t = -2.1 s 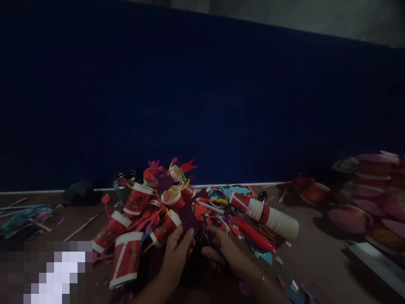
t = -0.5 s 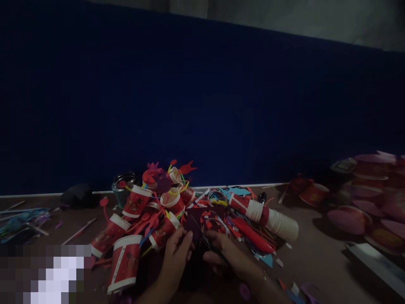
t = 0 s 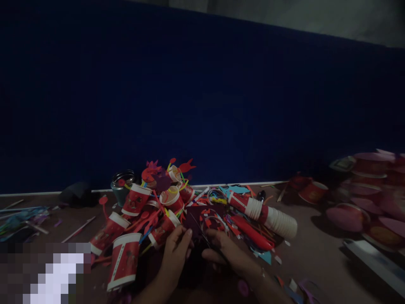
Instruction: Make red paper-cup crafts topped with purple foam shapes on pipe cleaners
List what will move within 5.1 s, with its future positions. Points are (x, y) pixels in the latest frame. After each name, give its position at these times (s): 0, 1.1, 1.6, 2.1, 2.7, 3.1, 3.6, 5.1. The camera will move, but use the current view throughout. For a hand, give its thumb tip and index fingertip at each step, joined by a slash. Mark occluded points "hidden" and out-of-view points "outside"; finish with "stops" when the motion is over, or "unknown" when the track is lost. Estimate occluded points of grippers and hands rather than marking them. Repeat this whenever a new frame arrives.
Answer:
dark-handled scissors: (208, 242) (206, 241) (207, 241) (208, 241) (210, 241) (214, 233) (206, 245) (206, 246)
dark purple foam piece: (193, 223) (196, 223) (198, 224) (199, 226) (198, 233) (200, 238) (195, 229) (194, 228)
left hand: (194, 229)/(190, 241) (194, 230)/(190, 243) (194, 229)/(189, 242) (194, 230)/(190, 243) (197, 232)/(192, 243) (204, 241)/(201, 247) (194, 232)/(191, 236) (193, 230)/(189, 239)
right hand: (201, 256)/(199, 235) (201, 254)/(200, 236) (201, 255)/(201, 242) (202, 257)/(200, 246) (206, 253)/(206, 253) (202, 237)/(208, 241) (192, 254)/(196, 251) (193, 250)/(201, 252)

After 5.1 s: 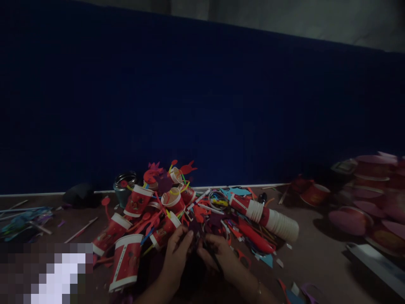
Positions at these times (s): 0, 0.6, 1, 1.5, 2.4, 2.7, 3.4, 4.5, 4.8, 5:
right hand: (194, 252)/(202, 254) (196, 252)/(201, 255) (196, 253)/(200, 256) (196, 254)/(200, 257) (196, 255)/(202, 256) (196, 258)/(201, 257) (197, 261)/(202, 260) (196, 260)/(203, 259) (198, 260)/(201, 260) (199, 259)/(203, 261)

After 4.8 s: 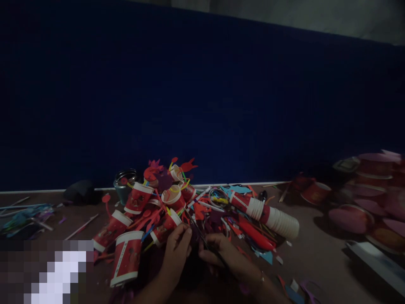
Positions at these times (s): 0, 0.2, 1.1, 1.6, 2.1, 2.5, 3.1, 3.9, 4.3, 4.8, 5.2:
dark-handled scissors: (206, 244) (206, 243) (214, 244) (220, 223) (216, 235) (219, 241) (209, 242) stops
dark purple foam sheet: hidden hidden hidden hidden (199, 239) (193, 226) stops
left hand: (193, 227)/(190, 239) (193, 227)/(189, 240) (195, 230)/(193, 242) (211, 271)/(211, 275) (199, 230)/(200, 236) (195, 228)/(192, 230) (193, 229)/(185, 238) (194, 227)/(190, 247) (196, 227)/(191, 248) (195, 227)/(190, 248) (190, 226)/(186, 245)
right hand: (198, 257)/(201, 256) (200, 256)/(204, 258) (206, 255)/(211, 253) (226, 228)/(219, 214) (224, 236)/(210, 225) (218, 229)/(216, 219) (199, 250)/(200, 249) stops

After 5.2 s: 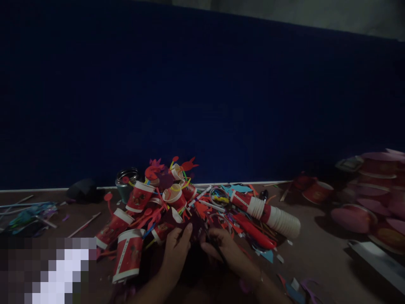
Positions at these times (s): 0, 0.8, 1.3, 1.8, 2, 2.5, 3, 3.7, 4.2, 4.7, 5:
left hand: (191, 224)/(187, 243) (191, 224)/(184, 242) (191, 224)/(188, 245) (194, 226)/(191, 244) (194, 225)/(191, 243) (192, 224)/(188, 236) (192, 223)/(189, 234) (197, 228)/(198, 231) (193, 225)/(189, 236) (193, 225)/(192, 232) (199, 229)/(200, 236)

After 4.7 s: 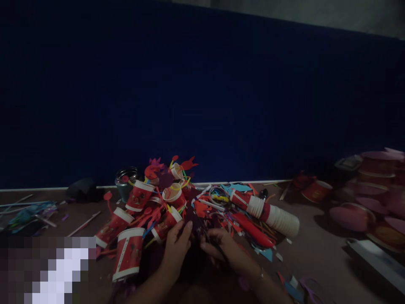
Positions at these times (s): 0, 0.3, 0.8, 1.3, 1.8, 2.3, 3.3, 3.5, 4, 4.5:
dark-handled scissors: (209, 240) (209, 240) (209, 240) (209, 240) (209, 240) (208, 240) (208, 239) (208, 240) (209, 240) (204, 248)
left hand: (193, 224)/(192, 230) (199, 228)/(199, 235) (197, 227)/(195, 237) (197, 225)/(193, 239) (197, 226)/(195, 236) (198, 228)/(198, 238) (196, 226)/(194, 237) (199, 228)/(199, 238) (197, 227)/(193, 239) (189, 222)/(186, 234)
right hand: (199, 249)/(204, 249) (200, 250)/(206, 250) (199, 250)/(204, 251) (199, 250)/(202, 249) (198, 250)/(206, 250) (199, 254)/(204, 252) (199, 251)/(205, 248) (200, 253)/(203, 249) (203, 248)/(205, 246) (199, 258)/(197, 261)

